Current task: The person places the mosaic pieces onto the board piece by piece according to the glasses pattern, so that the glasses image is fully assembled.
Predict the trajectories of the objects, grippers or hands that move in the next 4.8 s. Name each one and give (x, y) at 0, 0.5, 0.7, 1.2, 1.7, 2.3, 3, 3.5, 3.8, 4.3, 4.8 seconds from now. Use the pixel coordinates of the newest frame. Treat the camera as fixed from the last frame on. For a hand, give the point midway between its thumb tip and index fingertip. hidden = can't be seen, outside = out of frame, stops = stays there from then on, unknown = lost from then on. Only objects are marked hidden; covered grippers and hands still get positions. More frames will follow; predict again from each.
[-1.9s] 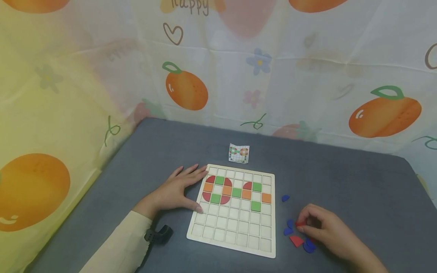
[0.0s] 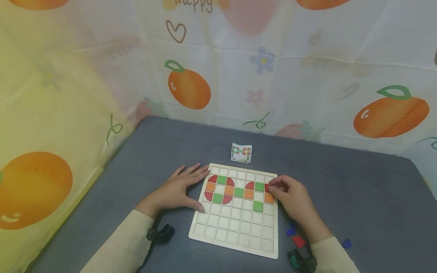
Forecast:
red quarter-circle piece: (317, 238) (317, 238) (317, 238) (317, 238) (317, 238) (316, 234) (319, 220) (293, 210) (273, 202) (248, 199) (249, 203)
right hand: (264, 186) (266, 182) (271, 176) (303, 180) (321, 204) (305, 228) (305, 219) (286, 205) (266, 200) (244, 197) (242, 202)

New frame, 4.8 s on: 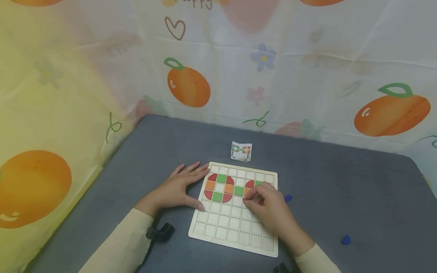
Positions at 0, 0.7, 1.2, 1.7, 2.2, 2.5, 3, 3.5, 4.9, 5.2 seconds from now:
red quarter-circle piece: (299, 240) (299, 240) (299, 240) (299, 240) (299, 240) (299, 240) (302, 228) (305, 225) (270, 204) (269, 206)
right hand: (242, 201) (242, 202) (244, 191) (281, 184) (304, 207) (293, 220) (291, 224) (293, 223) (268, 201) (266, 202)

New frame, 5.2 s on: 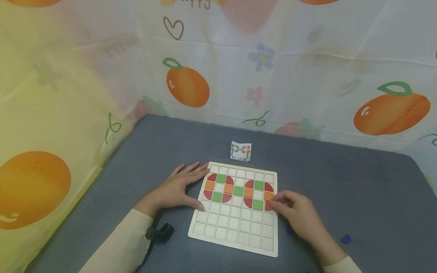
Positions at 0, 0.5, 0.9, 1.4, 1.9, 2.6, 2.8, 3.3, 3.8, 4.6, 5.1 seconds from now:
blue half-circle piece: (288, 198) (288, 198) (288, 198) (288, 198) (288, 199) (288, 201) (288, 198) (275, 199) (239, 201) (209, 206) (210, 204)
right hand: (266, 202) (266, 197) (275, 191) (297, 181) (283, 195) (282, 200) (281, 197) (268, 199) (233, 203) (204, 202) (207, 203)

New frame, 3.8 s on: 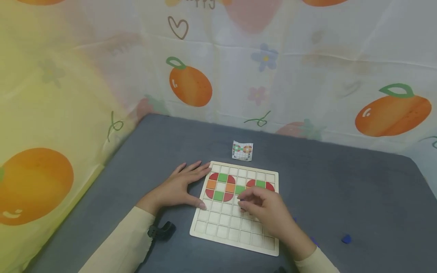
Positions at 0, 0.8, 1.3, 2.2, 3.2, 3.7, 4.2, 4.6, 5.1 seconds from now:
blue half-circle piece: (240, 200) (211, 205) (212, 203) (209, 204) stops
right hand: (235, 202) (205, 201) (208, 202) (204, 205) (219, 192) (276, 189) (297, 203) (288, 217) (288, 219)

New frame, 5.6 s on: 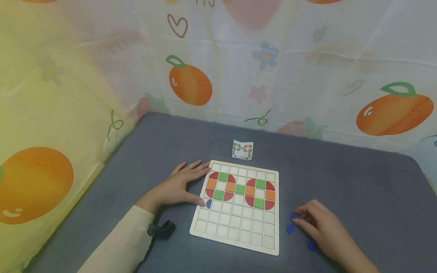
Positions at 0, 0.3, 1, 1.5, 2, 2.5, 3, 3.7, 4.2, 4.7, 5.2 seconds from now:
blue half-circle piece: (294, 217) (293, 214) (254, 212) (213, 217) (206, 215) stops
right hand: (288, 217) (288, 216) (250, 213) (211, 217) (203, 214) (200, 215) (206, 210) (280, 199) (340, 203) (340, 225) (339, 234)

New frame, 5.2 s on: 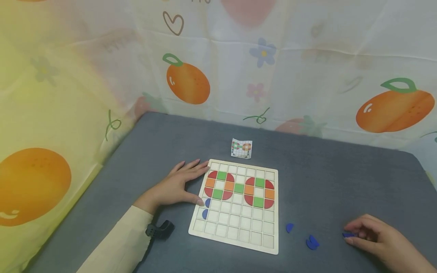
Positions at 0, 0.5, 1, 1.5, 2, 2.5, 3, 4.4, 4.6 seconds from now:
blue half-circle piece: (349, 234) (345, 226) (324, 216) (287, 214) (239, 222) (215, 227) (214, 227) (210, 226) (210, 226)
right hand: (339, 232) (339, 228) (316, 215) (279, 214) (232, 223) (209, 227) (207, 229) (215, 214) (238, 205)

